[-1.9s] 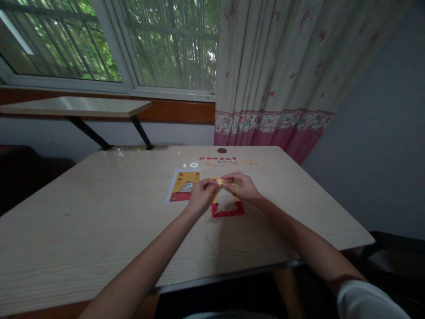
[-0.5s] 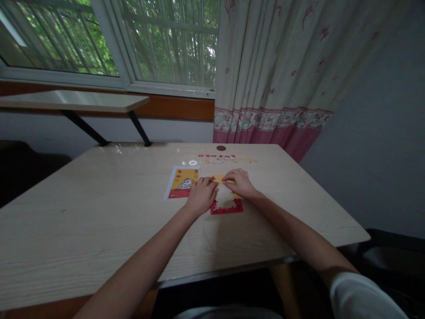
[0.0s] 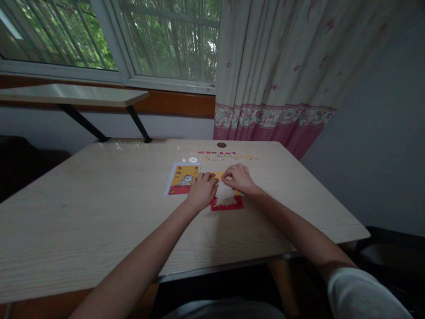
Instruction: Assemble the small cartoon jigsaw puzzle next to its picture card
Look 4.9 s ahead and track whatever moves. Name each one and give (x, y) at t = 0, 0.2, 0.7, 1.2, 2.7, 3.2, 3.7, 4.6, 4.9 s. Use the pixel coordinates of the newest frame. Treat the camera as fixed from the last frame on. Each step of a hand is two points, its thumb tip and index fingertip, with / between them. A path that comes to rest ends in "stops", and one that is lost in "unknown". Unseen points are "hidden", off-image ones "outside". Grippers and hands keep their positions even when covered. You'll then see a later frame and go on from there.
yellow jigsaw piece: (244, 157) (244, 157) (244, 157) (244, 157) (226, 174) (231, 172) (229, 177) stops
left hand: (217, 185)/(218, 181) (217, 184)/(218, 181) (220, 186)/(222, 181) (223, 186)/(222, 183) (220, 175)/(221, 176) (215, 173)/(218, 173) (217, 181)/(224, 179) (219, 183)/(226, 181) (208, 186)/(215, 182)
right hand: (223, 179)/(223, 179) (224, 179)/(223, 179) (232, 182)/(230, 175) (247, 156)/(245, 155) (231, 175)/(231, 174) (234, 173)/(234, 173) (231, 178)/(232, 178) (232, 180)/(232, 180) (233, 181)/(229, 178)

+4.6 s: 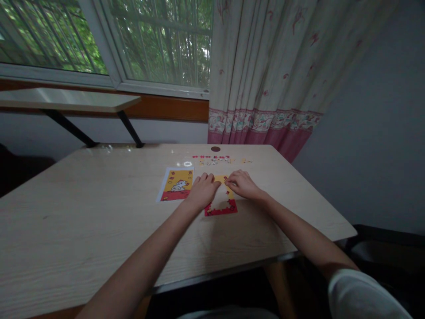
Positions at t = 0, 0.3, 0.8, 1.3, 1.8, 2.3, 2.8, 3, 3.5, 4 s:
yellow jigsaw piece with red marking: (202, 161) (202, 161) (202, 161) (202, 161) (202, 161) (202, 161) (203, 161) (202, 161) (205, 160) (215, 183)
left hand: (213, 187)/(220, 185) (203, 191)/(210, 186) (198, 200)/(208, 194) (199, 200)/(209, 193) (199, 200)/(209, 193) (198, 200)/(210, 193) (201, 200)/(210, 194) (201, 201)/(211, 194) (202, 201)/(210, 194) (212, 183)/(213, 185)
right hand: (227, 184)/(226, 185) (228, 185)/(224, 182) (227, 186)/(222, 184) (227, 186)/(221, 184) (227, 186)/(221, 183) (223, 178)/(220, 178) (205, 159)/(204, 159) (203, 160)/(204, 159) (205, 161)/(206, 160) (216, 184)/(219, 183)

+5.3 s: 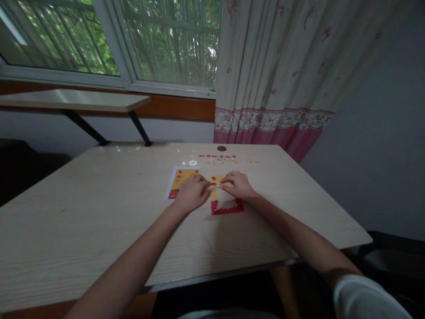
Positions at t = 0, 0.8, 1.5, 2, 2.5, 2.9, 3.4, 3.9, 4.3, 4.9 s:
right hand: (221, 187)/(221, 184) (218, 187)/(218, 186) (238, 199)/(232, 177) (238, 202)/(232, 179) (238, 202)/(232, 179) (237, 193)/(233, 178) stops

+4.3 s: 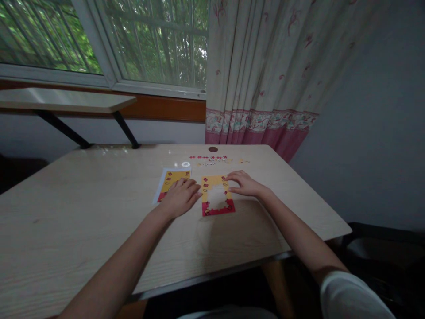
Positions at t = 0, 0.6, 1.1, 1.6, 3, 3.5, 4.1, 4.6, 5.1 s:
yellow jigsaw piece: (242, 160) (242, 160) (242, 160) (242, 160) (231, 176) (214, 183) (212, 182) (219, 181) (216, 186)
left hand: (201, 193)/(201, 189) (204, 196)/(203, 189) (202, 196)/(204, 189) (202, 196)/(204, 189) (203, 192)/(206, 188) (209, 187)/(211, 188) (206, 182)/(207, 184) (204, 185)/(208, 184) (203, 190)/(212, 187)
right hand: (227, 191)/(224, 181) (228, 191)/(225, 181) (229, 191)/(225, 181) (234, 174)/(232, 172) (232, 177)/(234, 176) (216, 187)/(216, 180) (216, 182)/(217, 184) (221, 181)/(221, 183) (221, 185)/(221, 189)

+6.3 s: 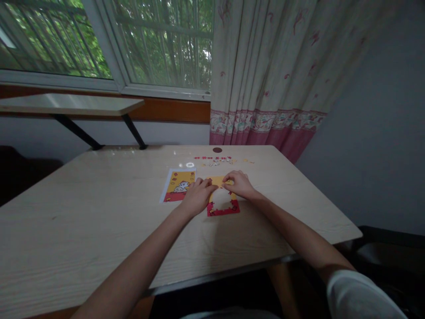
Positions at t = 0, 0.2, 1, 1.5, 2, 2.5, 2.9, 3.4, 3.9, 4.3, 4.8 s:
yellow jigsaw piece: (250, 162) (250, 162) (250, 162) (248, 161) (247, 166) (224, 182) (220, 186) (225, 182) (225, 186) stops
left hand: (209, 192)/(219, 188) (208, 193)/(218, 188) (206, 194)/(218, 188) (208, 194)/(218, 189) (208, 194)/(218, 188) (219, 184)/(221, 186) (219, 183)/(219, 187) (211, 183)/(214, 184) (208, 188)/(215, 187) stops
right hand: (224, 185)/(224, 183) (224, 185)/(224, 183) (229, 177)/(228, 176) (246, 162)/(246, 161) (247, 167)/(247, 166) (226, 183)/(225, 178) (222, 189)/(221, 184) (228, 184)/(227, 180) (229, 187)/(228, 184) stops

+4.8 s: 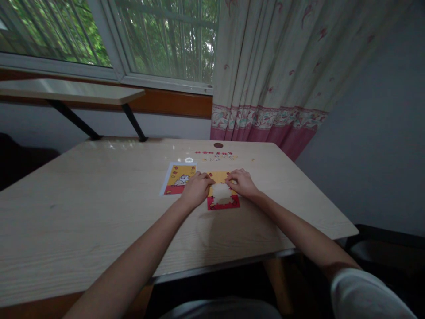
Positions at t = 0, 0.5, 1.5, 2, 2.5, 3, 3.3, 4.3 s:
left hand: (208, 184)/(215, 183) (210, 184)/(218, 182) (220, 188)/(227, 186) (205, 182)/(208, 182) (208, 193)/(209, 188) stops
right hand: (227, 182)/(226, 182) (231, 180)/(229, 180) (229, 182)/(228, 180) (232, 187)/(230, 176) (231, 191)/(229, 177) (231, 192)/(229, 177) (233, 183)/(230, 174) (235, 158)/(237, 158)

